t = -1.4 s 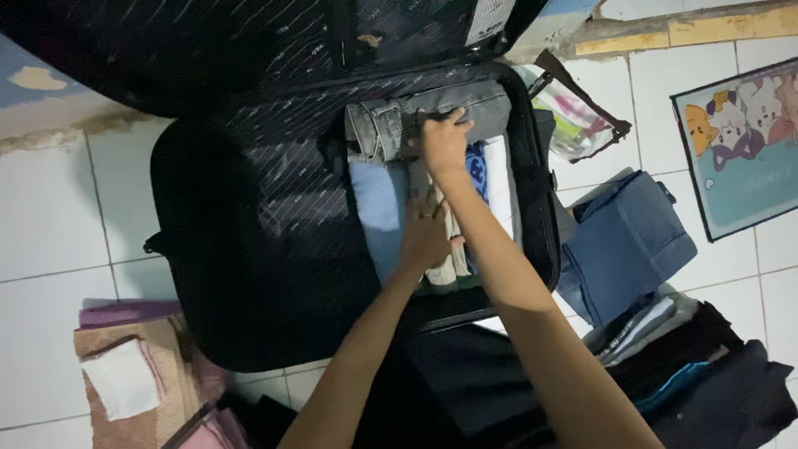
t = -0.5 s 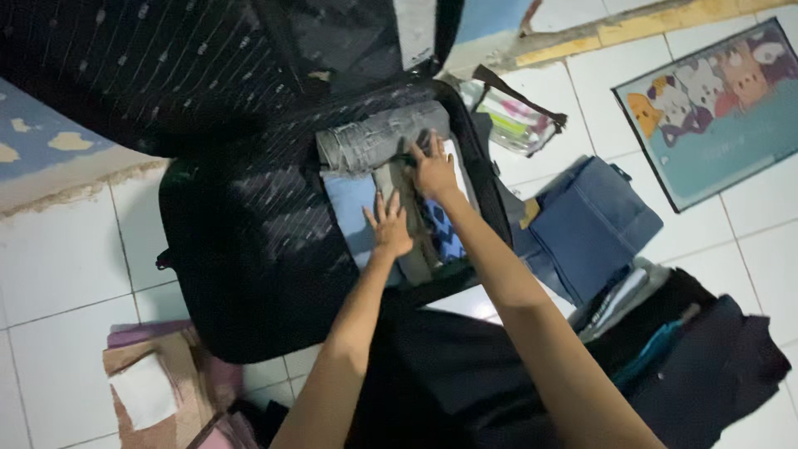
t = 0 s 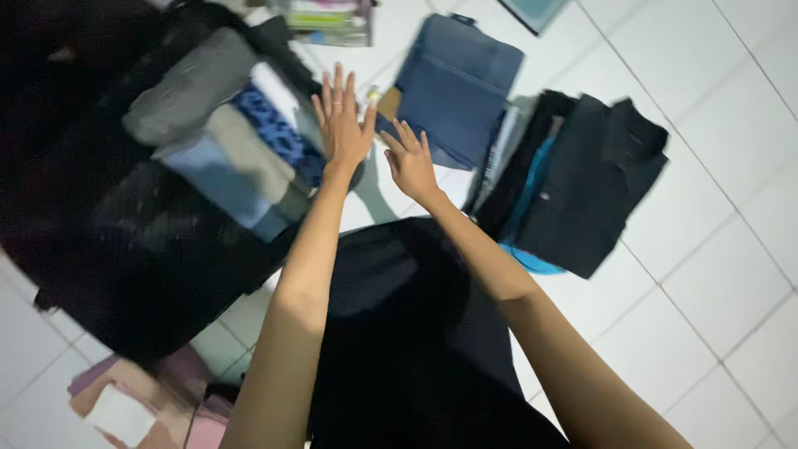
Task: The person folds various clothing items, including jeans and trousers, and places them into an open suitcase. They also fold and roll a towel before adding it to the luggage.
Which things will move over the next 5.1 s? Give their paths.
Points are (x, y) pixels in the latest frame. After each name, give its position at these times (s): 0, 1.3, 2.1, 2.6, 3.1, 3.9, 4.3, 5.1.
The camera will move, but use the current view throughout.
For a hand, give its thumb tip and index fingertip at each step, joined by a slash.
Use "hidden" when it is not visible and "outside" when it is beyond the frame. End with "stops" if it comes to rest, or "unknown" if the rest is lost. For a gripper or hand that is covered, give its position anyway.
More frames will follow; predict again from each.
dark blue jeans: (454, 90) (464, 107) (466, 100) (464, 102) (462, 101) (458, 100) (456, 106) (445, 88)
left hand: (372, 110)/(350, 78) (420, 148)/(410, 146) (435, 129)/(438, 126) (411, 109)/(421, 97) (428, 115)/(440, 99) (426, 115)/(442, 95) (432, 121)/(443, 108) (453, 102)/(445, 104)
right hand: (389, 156)/(386, 135) (451, 170)/(452, 155) (455, 153)/(468, 127) (440, 157)/(459, 135) (451, 137)/(464, 134) (445, 138)/(464, 113) (451, 138)/(465, 102) (453, 116)/(474, 94)

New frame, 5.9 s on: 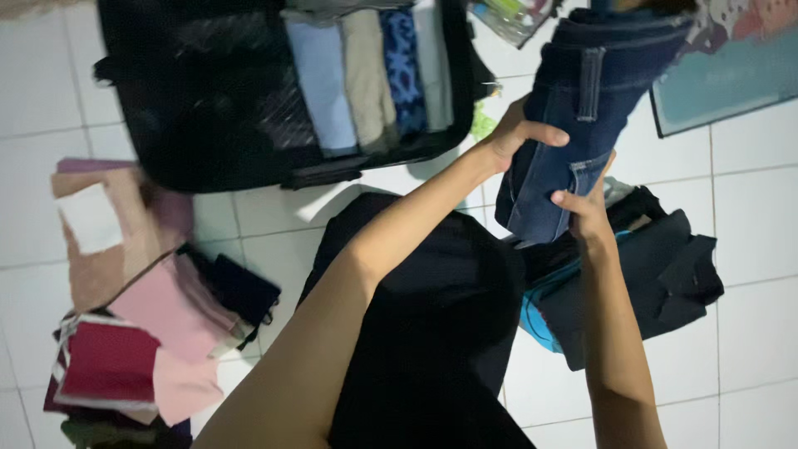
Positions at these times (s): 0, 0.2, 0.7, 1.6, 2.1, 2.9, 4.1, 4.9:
dark blue jeans: (583, 115) (529, 83) (305, 14) (309, 125) (330, 134) (357, 136) (353, 137) (332, 134)
left hand: (557, 145)/(572, 106) (503, 109)/(521, 76) outside (286, 155)/(282, 106) (306, 155)/(302, 127) (357, 122)/(342, 128) (369, 92)/(364, 112) (314, 135)/(296, 114)
right hand: (555, 198)/(581, 143) (517, 167)/(529, 114) (345, 65)/outside (354, 122)/(339, 113) (339, 134)/(353, 94) (370, 146)/(376, 113) (383, 133)/(400, 110) (387, 139)/(391, 103)

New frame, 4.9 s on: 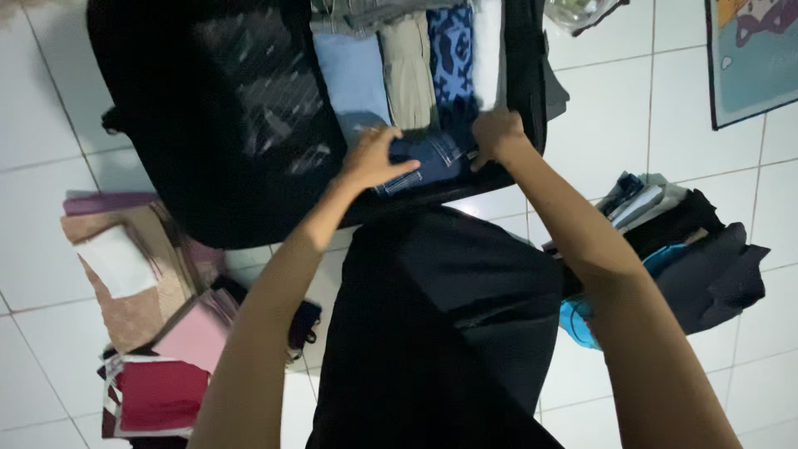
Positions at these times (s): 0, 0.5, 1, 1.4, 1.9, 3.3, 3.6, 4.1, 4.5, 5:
dark blue jeans: (424, 160) (401, 172) (384, 80) (336, 106) (355, 100) (360, 124) (360, 118) (377, 141) (379, 131) (389, 120)
left hand: (414, 164)/(392, 135) (357, 147)/(383, 172) (358, 88)/(338, 72) (329, 133)/(346, 123) (348, 126)/(361, 126) (339, 130)/(335, 136) (378, 133)/(368, 108) (380, 145)/(368, 118) (365, 125)/(326, 101) (395, 137)/(388, 98)
right hand: (477, 172)/(487, 133) (466, 186)/(436, 143) (425, 110)/(452, 68) (341, 157)/(366, 117) (405, 160)/(399, 151) (377, 176)/(397, 171) (387, 179)/(392, 171) (396, 182)/(402, 174) (512, 244)/(510, 236) (404, 192)/(418, 178)

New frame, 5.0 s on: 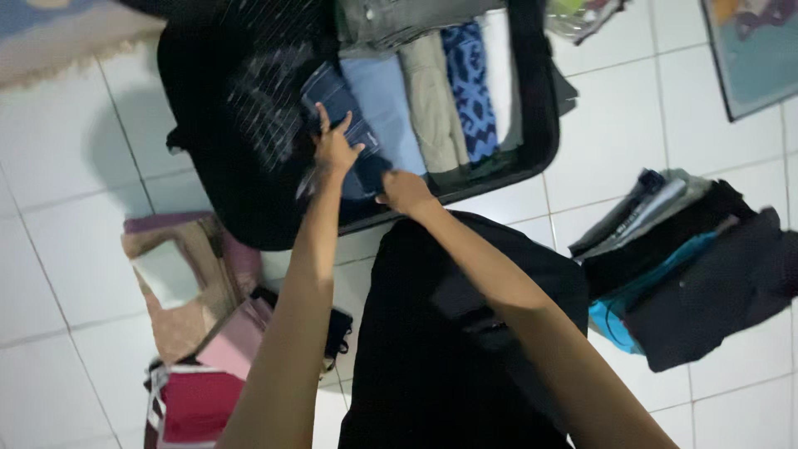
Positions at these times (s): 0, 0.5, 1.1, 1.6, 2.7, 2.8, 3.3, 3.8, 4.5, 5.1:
dark blue jeans: (345, 131) (340, 128) (318, 161) (333, 251) stops
folded white and pink cloths: (168, 273) (168, 273) (168, 273) (168, 273) (338, 225) (364, 237) (412, 220) (382, 170) outside outside
left hand: (363, 149)/(351, 112) (370, 150)/(361, 111) (367, 150)/(358, 132) (203, 188)/(192, 185) (327, 225)/(327, 167) (352, 224)/(354, 172) (354, 185)/(410, 169) (363, 151)/(382, 124) outside outside
right hand: (378, 200)/(390, 185) (380, 200)/(397, 187) (404, 166)/(413, 158) (277, 136)/(283, 133) (436, 166)/(355, 170) (456, 186)/(377, 179) (424, 188)/(425, 165) (393, 143)/(391, 115) outside outside

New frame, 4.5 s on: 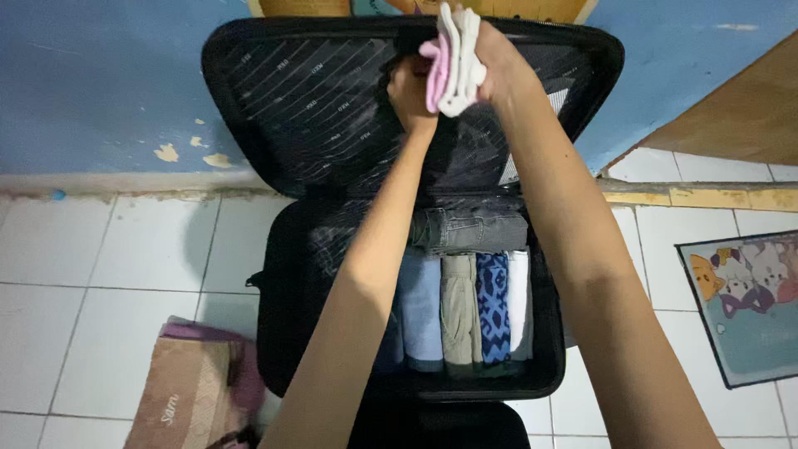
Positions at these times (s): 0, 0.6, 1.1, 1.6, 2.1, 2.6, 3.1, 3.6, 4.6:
folded white and pink cloths: (454, 60) (419, 63) (443, 232) (455, 301) stops
zippered black mesh pocket: (486, 137) (486, 137) (486, 137) (486, 137) (485, 116) (494, 110) (492, 118) (498, 132) (484, 85)
left hand: (433, 67)/(426, 67) (421, 75)/(425, 76) (428, 85)/(430, 77) (420, 69)/(420, 65) (418, 42)/(407, 54) (424, 32)/(417, 40) (423, 44)/(414, 50) (430, 122)/(429, 110) (427, 65)/(414, 78)
right hand: (460, 6)/(440, 29) (442, 7)/(418, 27) (445, 203)/(448, 206) (433, 92)/(426, 98) (425, 61)/(416, 70) (423, 52)/(414, 61) (420, 96)/(417, 107) (423, 144)/(417, 146) (414, 146)/(414, 152)

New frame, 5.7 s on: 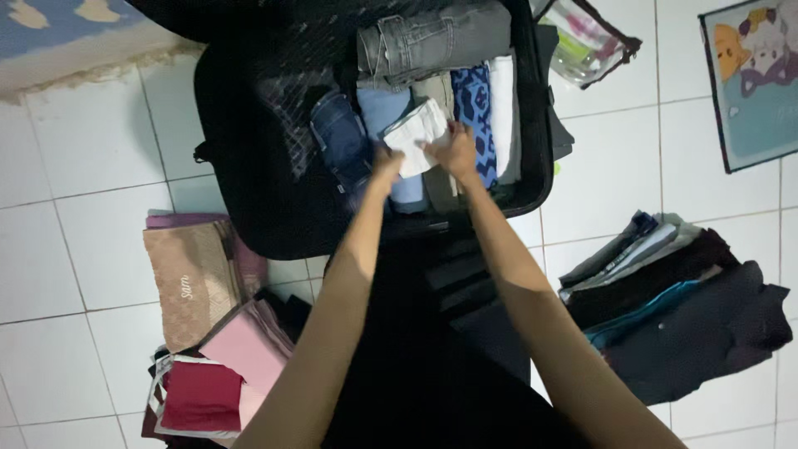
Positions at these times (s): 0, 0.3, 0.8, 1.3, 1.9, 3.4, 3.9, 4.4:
folded white and pink cloths: (415, 137) (422, 123) outside outside outside outside outside outside
left hand: (405, 153)/(398, 152) (417, 139)/(392, 101) outside outside outside outside outside outside
right hand: (427, 145)/(451, 126) (430, 135)/(440, 114) outside outside outside (423, 5)/(415, 5) (442, 19)/(434, 20) outside

